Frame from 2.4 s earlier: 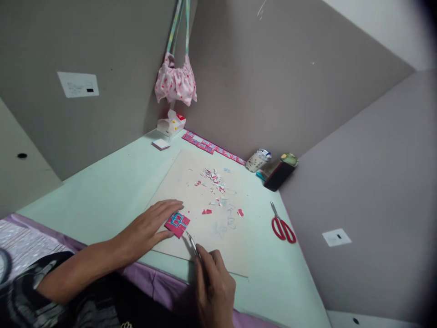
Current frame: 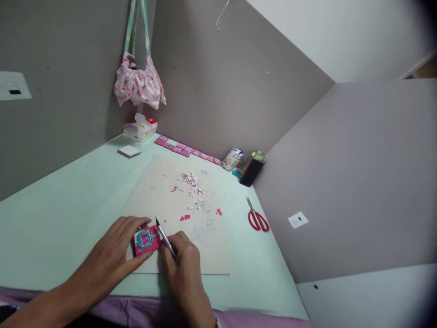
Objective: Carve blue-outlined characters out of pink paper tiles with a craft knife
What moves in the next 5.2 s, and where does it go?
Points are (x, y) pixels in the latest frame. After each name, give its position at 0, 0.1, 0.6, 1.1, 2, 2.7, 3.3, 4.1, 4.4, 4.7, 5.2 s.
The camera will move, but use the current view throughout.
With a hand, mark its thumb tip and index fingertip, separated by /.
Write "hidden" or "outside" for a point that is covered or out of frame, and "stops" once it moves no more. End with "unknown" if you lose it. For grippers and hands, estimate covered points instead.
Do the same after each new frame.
silver craft knife: (166, 240) (166, 241) (166, 242) (210, 232) (165, 259) (164, 259) (165, 259) (162, 258) (161, 258) (162, 258) (168, 255)
right hand: (168, 247)/(160, 251) (168, 248)/(160, 252) (174, 251)/(166, 254) (208, 235)/(205, 240) (173, 267)/(167, 255) (175, 266)/(167, 256) (174, 266)/(166, 256) (171, 263)/(163, 255) (169, 264)/(163, 255) (168, 263)/(162, 254) (175, 262)/(167, 253)

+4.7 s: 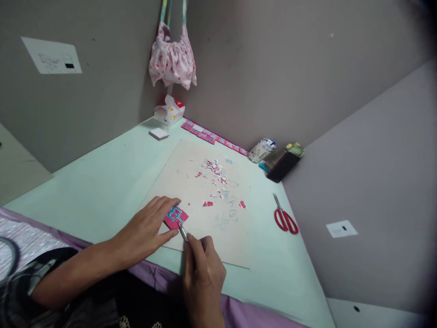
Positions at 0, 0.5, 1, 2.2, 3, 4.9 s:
pink paper tile with blue-outlined character: (175, 217) (174, 217) (183, 217) (178, 219) (180, 226) (182, 226)
silver craft knife: (186, 238) (192, 236) (216, 230) (209, 231) (200, 226) (201, 223)
left hand: (175, 224)/(181, 203) (174, 223)/(181, 203) (178, 222)/(179, 229) (174, 213)/(172, 223) (175, 219)/(174, 231) (173, 230)/(177, 232)
right hand: (191, 244)/(186, 234) (198, 244)/(191, 235) (207, 231)/(200, 231) (204, 234)/(195, 235) (195, 226)/(194, 216) (194, 226)/(195, 213)

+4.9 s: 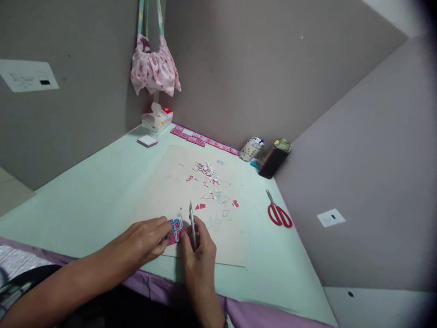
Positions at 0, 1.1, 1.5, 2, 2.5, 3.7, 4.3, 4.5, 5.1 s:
silver craft knife: (193, 227) (184, 247) (186, 247) (185, 246) (207, 245) (185, 254) (189, 249) (194, 249) (186, 249)
left hand: (165, 237)/(170, 239) (173, 237)/(174, 220) (173, 237)/(174, 221) (173, 237)/(173, 222) (173, 237)/(172, 224) (171, 239)/(173, 222) (168, 236)/(174, 222) (162, 234)/(175, 212) (172, 237)/(173, 217)
right hand: (186, 231)/(188, 217) (195, 259)/(187, 245) (195, 259)/(188, 246) (195, 260)/(187, 245) (211, 254)/(205, 241) (194, 269)/(189, 254) (195, 264)/(191, 250) (199, 261)/(194, 250) (194, 260)/(187, 248)

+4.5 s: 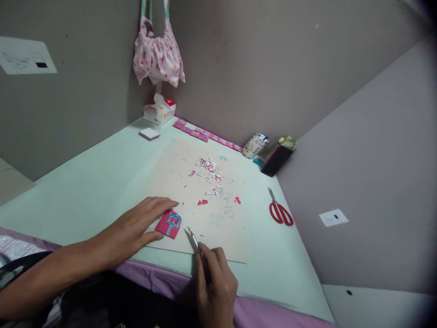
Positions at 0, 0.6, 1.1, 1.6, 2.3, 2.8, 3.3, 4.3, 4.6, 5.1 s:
silver craft knife: (196, 244) (188, 244) (187, 244) (187, 242) (186, 244) (186, 242) (187, 242) (187, 240) (188, 240) (196, 236)
left hand: (164, 228)/(177, 207) (174, 232)/(175, 212) (173, 229)/(174, 215) (173, 228)/(174, 215) (172, 228)/(174, 216) (172, 227)/(174, 216) (170, 227)/(174, 217) (168, 228)/(174, 218) (168, 229)/(174, 218) (158, 231)/(172, 212)
right hand: (202, 256)/(196, 245) (196, 255)/(189, 243) (197, 259)/(190, 243) (196, 257)/(189, 242) (196, 258)/(188, 244) (195, 257)/(188, 243) (195, 255)/(190, 241) (197, 252)/(192, 240) (197, 252)/(192, 240) (203, 247)/(198, 236)

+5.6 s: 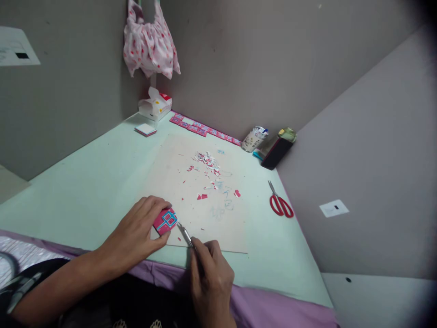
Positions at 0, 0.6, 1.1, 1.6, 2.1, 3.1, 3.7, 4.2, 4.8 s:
pink paper tile with blue-outlined character: (165, 220) (165, 221) (165, 221) (166, 221) (166, 221) (154, 217) (152, 217) (155, 222) (157, 225)
silver craft knife: (188, 237) (185, 240) (185, 238) (185, 237) (188, 234) (219, 206) (170, 214) (169, 216) (208, 224)
left hand: (165, 224)/(172, 209) (167, 224)/(172, 211) (166, 224)/(172, 211) (167, 224)/(172, 210) (167, 225)/(172, 210) (154, 220)/(157, 203) (152, 220)/(156, 200) (153, 225)/(158, 201) (153, 228)/(164, 211)
right hand: (196, 252)/(191, 238) (193, 253)/(187, 240) (193, 252)/(188, 240) (193, 249)/(188, 239) (196, 245)/(191, 235) (215, 211)/(209, 214) (167, 221)/(168, 227) (171, 230)/(171, 236) (215, 213)/(205, 217)

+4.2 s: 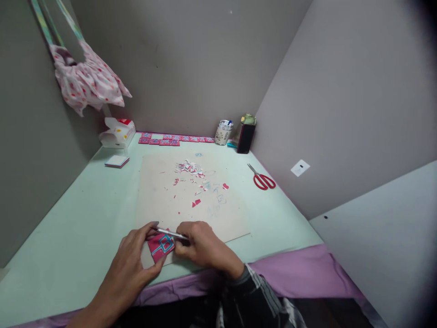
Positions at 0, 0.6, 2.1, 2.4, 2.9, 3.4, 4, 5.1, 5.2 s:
silver craft knife: (172, 234) (208, 226) (229, 180) (238, 186) (232, 187) (211, 199) (180, 242) stops
left hand: (160, 250)/(156, 225) (161, 252)/(166, 232) (159, 255)/(159, 231) (159, 256)/(159, 233) (159, 256)/(161, 233) (158, 245)/(153, 225) (165, 241)/(156, 229) stops
right hand: (179, 246)/(180, 251) (211, 214)/(204, 220) (222, 186)/(223, 181) (237, 195)/(234, 195) (229, 194)/(230, 190) (215, 204)/(209, 205) (191, 249)/(182, 243) (190, 253)/(178, 246) (190, 253)/(179, 248)

